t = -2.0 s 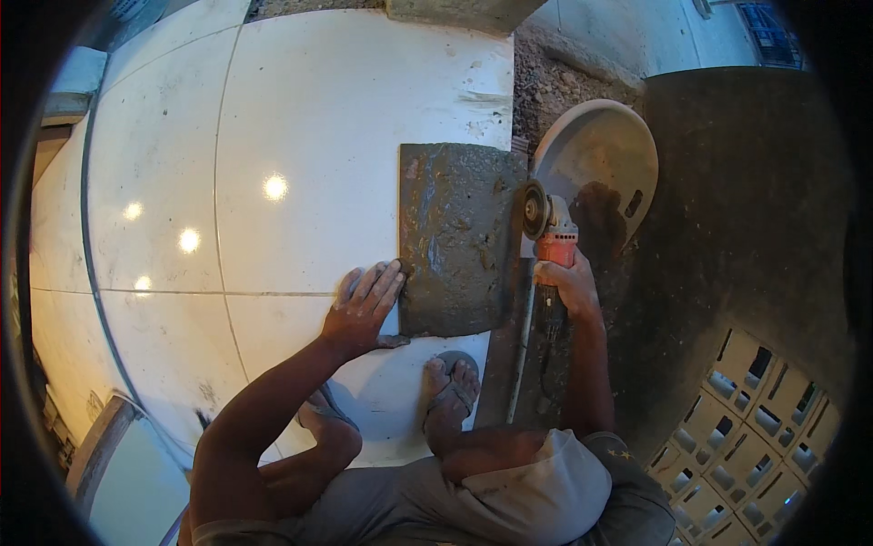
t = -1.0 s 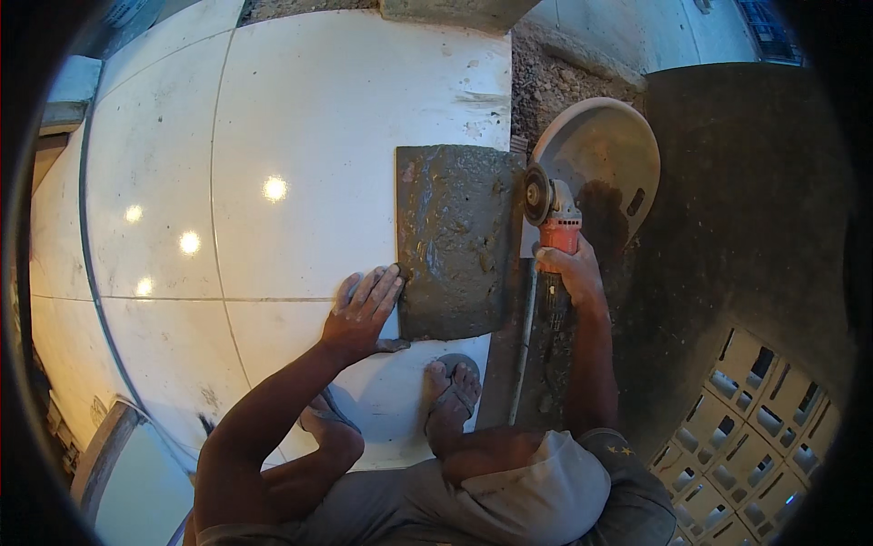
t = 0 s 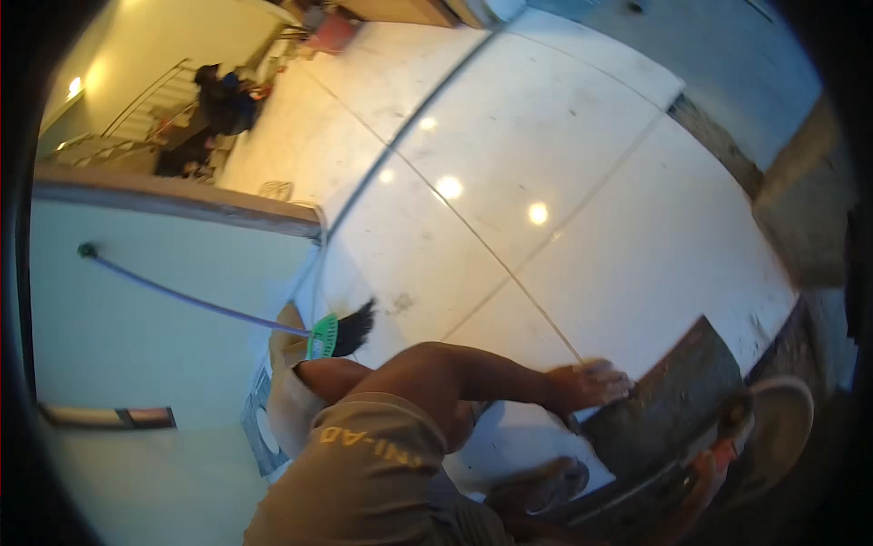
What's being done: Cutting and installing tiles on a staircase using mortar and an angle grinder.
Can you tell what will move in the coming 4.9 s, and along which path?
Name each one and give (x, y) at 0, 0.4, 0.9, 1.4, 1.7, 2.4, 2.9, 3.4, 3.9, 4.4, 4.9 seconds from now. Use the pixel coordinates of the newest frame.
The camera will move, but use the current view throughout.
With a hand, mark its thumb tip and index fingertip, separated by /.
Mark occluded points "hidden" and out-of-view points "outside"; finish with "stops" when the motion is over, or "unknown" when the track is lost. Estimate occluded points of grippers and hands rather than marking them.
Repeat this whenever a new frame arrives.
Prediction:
orange angle grinder: (718, 455) (733, 453) (737, 451) (742, 438) (754, 443) (756, 440) (726, 520) (688, 536) (673, 545) (661, 521) (660, 519)
left hand: (582, 421)/(625, 393) (589, 429)/(638, 392) (587, 434)/(639, 394) (589, 430)/(634, 388) (584, 421)/(629, 384) (580, 421)/(627, 382) (601, 502)/(637, 465) outside/(633, 522) (595, 537)/(614, 505) (625, 515)/(643, 490) (699, 340)/(698, 310)
right hand: (705, 441)/(709, 436) (719, 444)/(723, 446) (728, 442)/(734, 441) (721, 445)/(729, 438) (718, 444)/(726, 440) (717, 443)/(726, 437) (710, 516)/(708, 490) (683, 520)/(681, 499) (649, 512)/(653, 514) (637, 504)/(638, 499) (634, 505)/(640, 511)

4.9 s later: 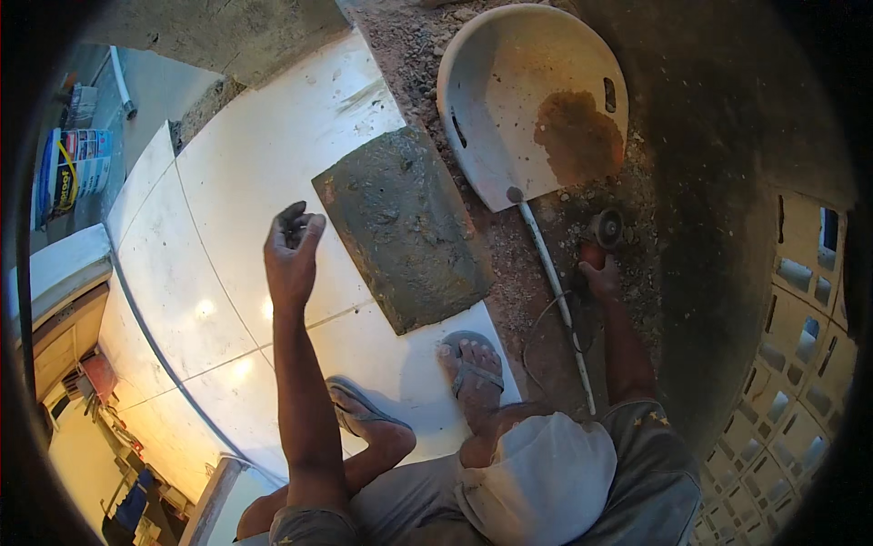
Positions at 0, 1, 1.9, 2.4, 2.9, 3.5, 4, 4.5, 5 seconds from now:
mortar-coated tile: (402, 228) (402, 228) (402, 228) (402, 228) (402, 228) (402, 228) (405, 227) (413, 205) (361, 353)
orange angle grinder: (595, 250) (579, 254) (573, 250) stops
left hand: (319, 216)/(304, 205) (350, 229)/(336, 216) (362, 222)/(340, 215) (363, 227)/(342, 226) (366, 233)/(342, 222) (338, 239)/(338, 240) (334, 246)/(353, 249) (346, 233)/(365, 238) (279, 421)/(350, 396)
right hand: (582, 265)/(598, 255) (566, 269)/(579, 258) (555, 249)/(557, 239) (536, 243)/(538, 231) (553, 276)/(554, 262) (495, 236)/(495, 225) (485, 211)/(475, 211) (521, 210)/(510, 217) (690, 310)/(626, 317)

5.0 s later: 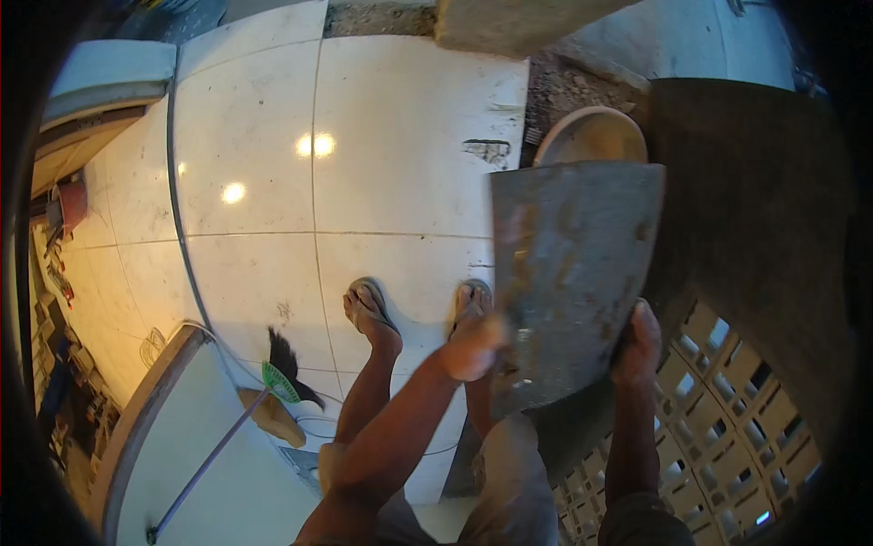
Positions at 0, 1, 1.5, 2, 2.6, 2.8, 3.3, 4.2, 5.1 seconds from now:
mortar-coated tile: (570, 277) (219, 519) hidden hidden hidden hidden hidden hidden hidden
left hand: (484, 297)/(523, 293) (165, 545)/(165, 485) unknown
right hand: (640, 305)/(621, 300) (640, 443)/(635, 448) (704, 456)/(690, 444) (645, 448)/(637, 458) (720, 442)/(708, 436) (658, 416)/(662, 410) (741, 320)/(729, 320) unknown

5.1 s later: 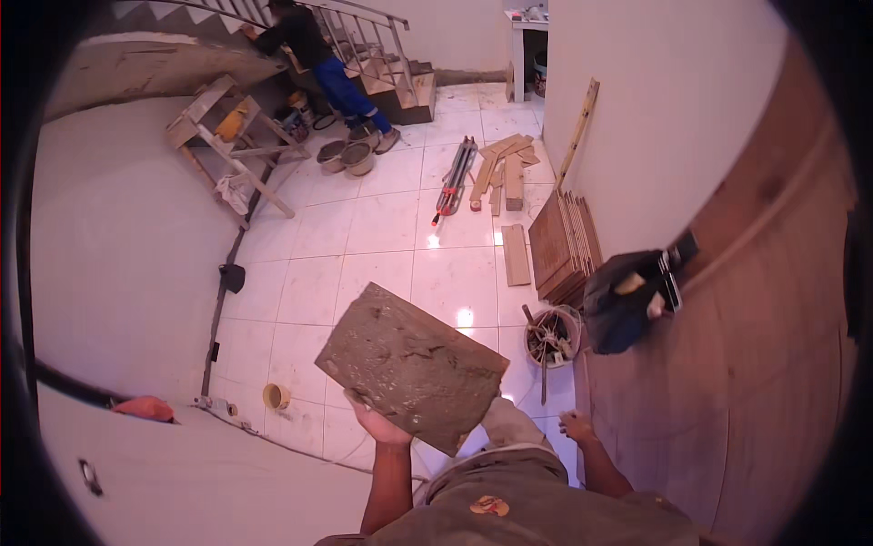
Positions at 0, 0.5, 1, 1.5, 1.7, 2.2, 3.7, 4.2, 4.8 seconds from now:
mortar-coated tile: (411, 367) (381, 178) (410, 82) (434, 48) (451, 39) (457, 24) (407, 21) stops
left hand: (345, 404)/(363, 374) (333, 194)/(355, 178) (375, 87)/(394, 82) (409, 50)/(426, 46) (431, 41)/(446, 39) (441, 25)/(454, 25) (402, 22)/(400, 23) (404, 20)/(400, 22) (398, 19)/(393, 21)
right hand: (561, 420)/(559, 426) (493, 234)/(495, 243) (503, 178)/(503, 183) (504, 105)/(504, 110) (495, 110)/(498, 116) (506, 94)/(506, 97) (439, 45)/(441, 47) (432, 46)/(434, 48) (422, 37)/(426, 38)

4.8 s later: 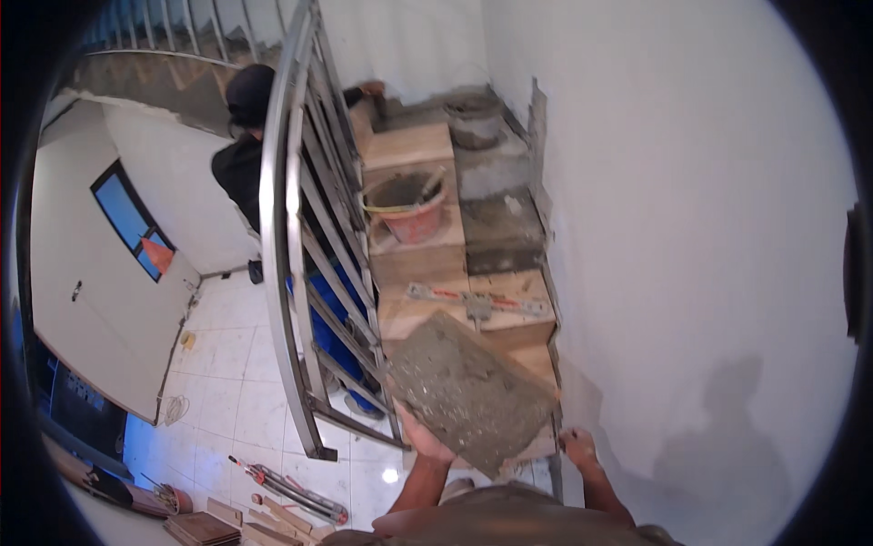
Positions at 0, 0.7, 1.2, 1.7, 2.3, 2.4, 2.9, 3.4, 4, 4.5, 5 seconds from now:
mortar-coated tile: (471, 393) (446, 359) (449, 359) (453, 356) (446, 353) (445, 350) (446, 362) (439, 379) (436, 386) (453, 400) (454, 413)
left hand: (398, 400)/(431, 373) (367, 363)/(397, 340) (370, 356)/(399, 335) (373, 353)/(405, 332) (370, 355)/(398, 329) (369, 355)/(396, 329) (369, 369)/(397, 345) (365, 385)/(397, 360) (367, 389)/(404, 366) (396, 396)/(447, 381) (403, 399)/(455, 389)
right hand: (563, 432)/(562, 443) (532, 382)/(571, 353) (495, 380)/(558, 348) (501, 399)/(539, 368) (487, 413)/(517, 382) (483, 423)/(504, 386) (564, 372)/(580, 324) (509, 405)/(503, 353) (505, 329)/(506, 296) (441, 294)/(457, 298) (415, 327)/(426, 324)

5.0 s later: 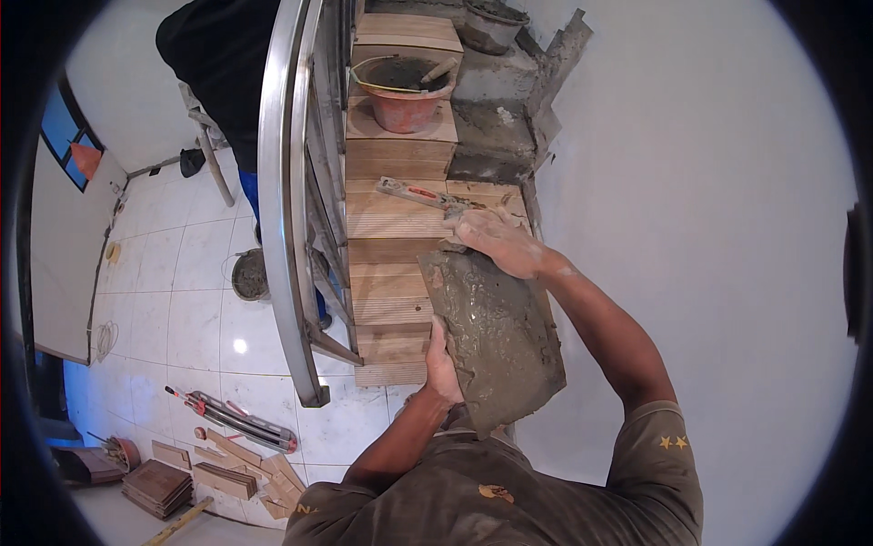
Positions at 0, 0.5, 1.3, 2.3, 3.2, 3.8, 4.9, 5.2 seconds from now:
mortar-coated tile: (494, 334) (479, 319) (476, 319) (522, 287) (537, 271) (536, 214) (498, 206) (491, 199)
left hand: (431, 316)/(487, 306) (396, 316)/(449, 292) (387, 313)/(429, 285) (461, 283)/(500, 269) (487, 269)/(504, 251) (517, 234)/(517, 218) (495, 210)/(499, 217) (490, 202)/(493, 205)
right hand: (461, 229)/(455, 226) (559, 260)/(532, 217) (571, 277)/(540, 257) (526, 388)/(523, 379) (553, 354)/(546, 332) (581, 272)/(576, 255) (533, 219)/(531, 220) (526, 211)/(522, 211)

